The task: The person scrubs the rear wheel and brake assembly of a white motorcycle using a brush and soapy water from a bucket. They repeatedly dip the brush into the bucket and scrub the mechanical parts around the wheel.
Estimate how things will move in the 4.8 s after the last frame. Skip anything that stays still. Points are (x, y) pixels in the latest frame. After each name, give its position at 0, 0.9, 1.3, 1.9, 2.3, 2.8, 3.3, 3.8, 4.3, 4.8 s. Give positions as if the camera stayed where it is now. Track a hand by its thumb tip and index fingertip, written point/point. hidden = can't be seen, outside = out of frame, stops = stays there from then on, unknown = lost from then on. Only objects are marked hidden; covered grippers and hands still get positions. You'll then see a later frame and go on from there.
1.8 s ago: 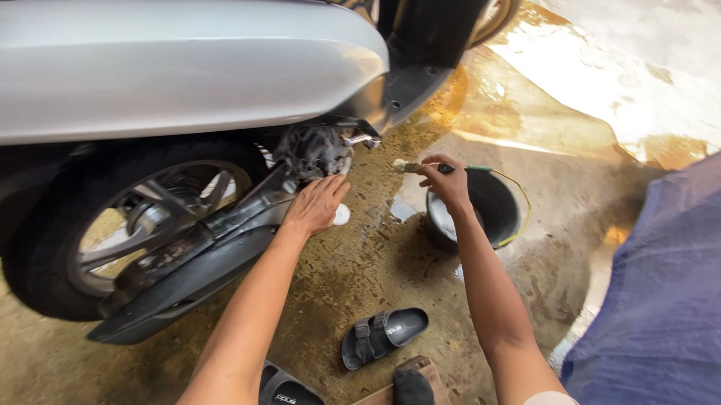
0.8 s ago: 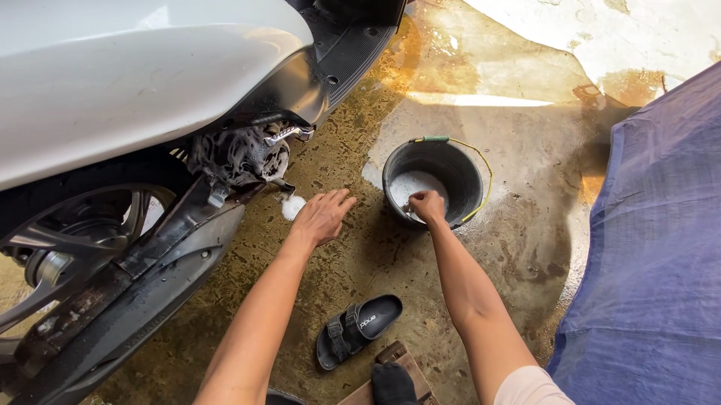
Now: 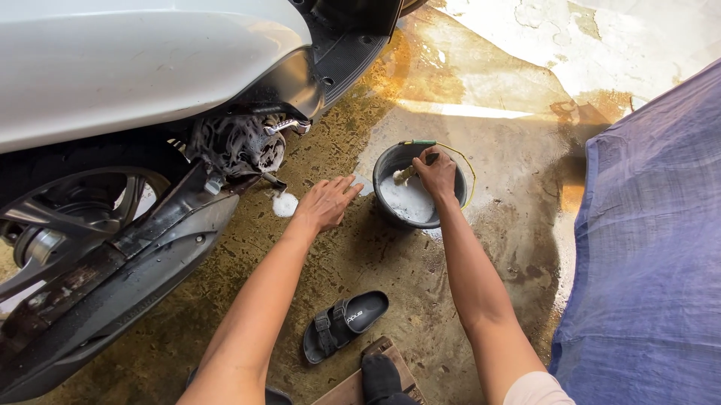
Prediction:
small paintbrush with black-tipped handle: (415, 168) (397, 164) (360, 166) (335, 167) (339, 167) (329, 174) stops
left hand: (336, 205)/(360, 183) (328, 211)/(349, 184) (309, 210)/(327, 183) (248, 206)/(258, 183) (240, 212)/(227, 177) (241, 215)/(239, 173) (241, 212)/(233, 172) (241, 212)/(227, 174) (250, 215)/(247, 183) (248, 214)/(243, 181)
right hand: (414, 161)/(420, 162) (402, 149)/(399, 156) (389, 141)/(365, 156) (347, 158)/(343, 158) (342, 168)/(337, 158) (327, 178)/(320, 172) (323, 181)/(316, 177) (323, 179)/(316, 174) (326, 175)/(320, 171) (325, 177)/(322, 174)

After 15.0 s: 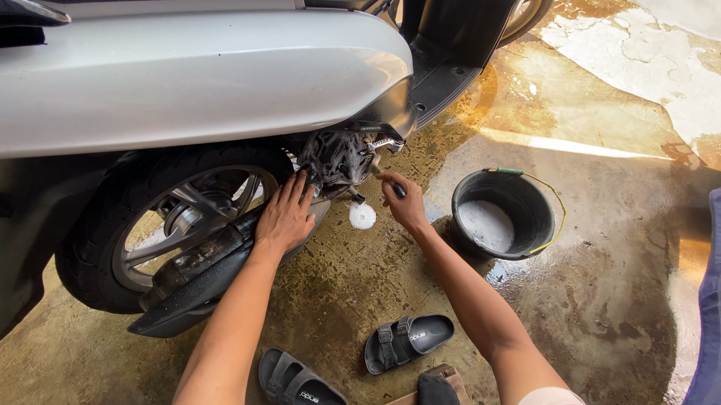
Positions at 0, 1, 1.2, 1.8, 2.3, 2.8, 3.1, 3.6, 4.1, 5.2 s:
small paintbrush with black-tipped handle: (384, 178) (386, 179) (380, 181) (387, 175) (385, 172) (390, 170) (394, 170) (399, 169) (400, 170) (390, 174)
right hand: (385, 184)/(377, 177) (386, 184)/(377, 178) (379, 184)/(371, 178) (385, 179)/(376, 173) (384, 180)/(376, 173) (388, 179)/(378, 171) (391, 176)/(383, 168) (399, 174)/(392, 167) (399, 173)/(395, 166) (388, 176)/(385, 170)

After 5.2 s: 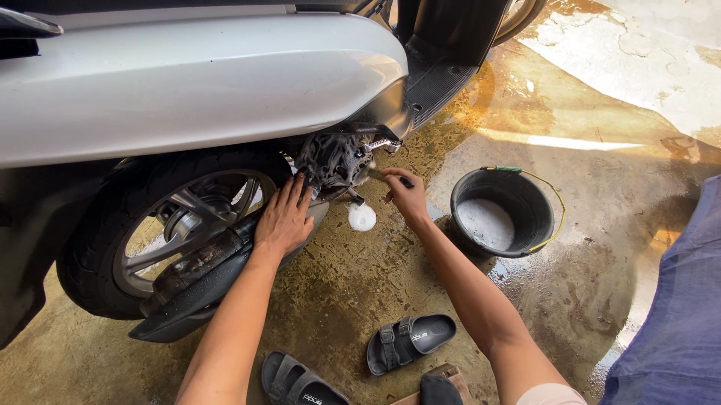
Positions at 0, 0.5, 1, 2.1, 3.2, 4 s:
small paintbrush with black-tipped handle: (388, 175) (385, 171) (379, 175) (372, 170) (388, 164) (394, 165)
right hand: (385, 177)/(382, 171) (383, 178)/(376, 171) (378, 180)/(367, 171) (371, 177)/(366, 176) (383, 169)/(377, 167) (402, 165)/(403, 159)

